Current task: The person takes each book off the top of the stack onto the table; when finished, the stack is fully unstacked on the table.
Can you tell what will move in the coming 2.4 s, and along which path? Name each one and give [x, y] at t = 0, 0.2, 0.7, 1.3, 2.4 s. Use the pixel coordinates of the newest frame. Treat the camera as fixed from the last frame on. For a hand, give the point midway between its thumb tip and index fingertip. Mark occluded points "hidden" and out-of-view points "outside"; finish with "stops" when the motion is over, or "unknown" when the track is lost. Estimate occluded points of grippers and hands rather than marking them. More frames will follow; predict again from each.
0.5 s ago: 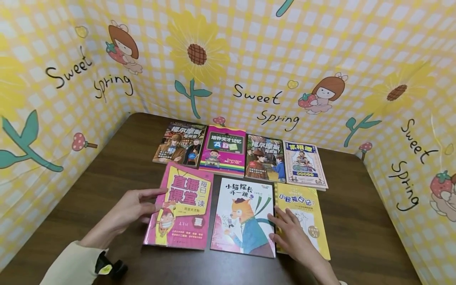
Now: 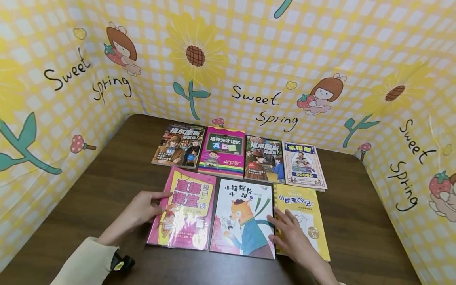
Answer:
left hand: [162, 201] [162, 200] [182, 216] [213, 236] [212, 236]

